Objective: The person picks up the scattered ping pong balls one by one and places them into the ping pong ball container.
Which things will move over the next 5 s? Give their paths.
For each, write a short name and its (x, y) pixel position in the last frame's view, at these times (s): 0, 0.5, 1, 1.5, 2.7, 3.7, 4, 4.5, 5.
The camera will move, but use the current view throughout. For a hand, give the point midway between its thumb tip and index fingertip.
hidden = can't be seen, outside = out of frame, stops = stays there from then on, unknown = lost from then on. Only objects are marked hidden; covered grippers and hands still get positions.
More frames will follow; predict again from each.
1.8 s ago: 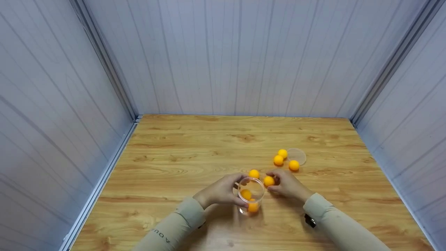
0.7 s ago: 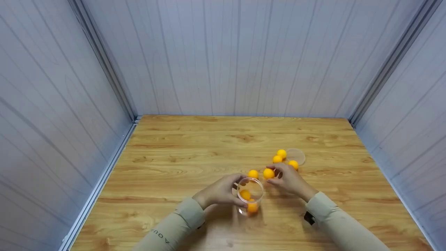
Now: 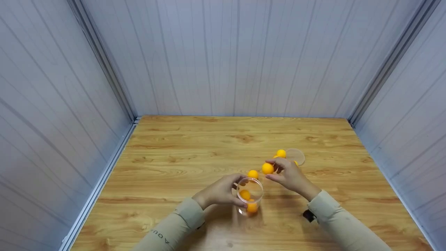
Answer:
orange ping pong ball: (268, 168) (265, 168) (261, 171) (257, 177) (249, 188) hidden hidden hidden hidden
right hand: (263, 168) (260, 168) (257, 171) (254, 177) (248, 188) (252, 182) (254, 178) (258, 174) (260, 173)

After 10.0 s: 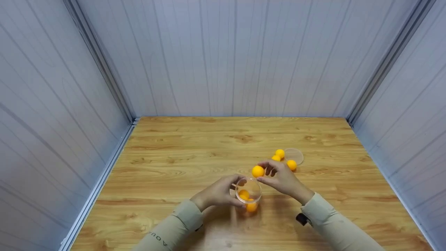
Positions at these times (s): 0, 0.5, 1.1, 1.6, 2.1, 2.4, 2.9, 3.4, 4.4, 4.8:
orange ping pong ball: (258, 172) (255, 176) (252, 181) (252, 184) (250, 188) (252, 193) stops
right hand: (255, 171) (252, 176) (250, 181) (249, 185) (250, 185) (249, 184) (252, 180) (257, 174) (268, 170) (271, 169)

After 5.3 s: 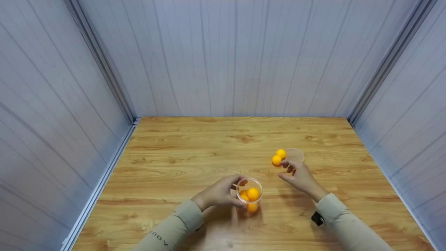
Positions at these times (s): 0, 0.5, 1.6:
right hand: (276, 169) (280, 167) (289, 165)

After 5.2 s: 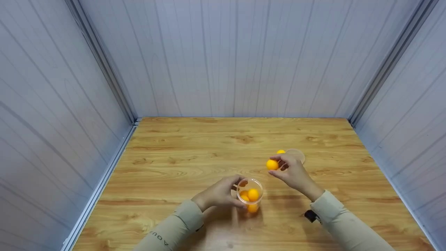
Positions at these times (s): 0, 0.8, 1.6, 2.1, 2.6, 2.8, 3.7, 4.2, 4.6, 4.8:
orange ping pong ball: (272, 165) (262, 171) (254, 184) (251, 189) (251, 198) stops
right hand: (267, 164) (257, 172) (251, 183) (249, 188) (251, 191) (251, 187) (263, 172) (268, 171) (272, 170) (274, 168)

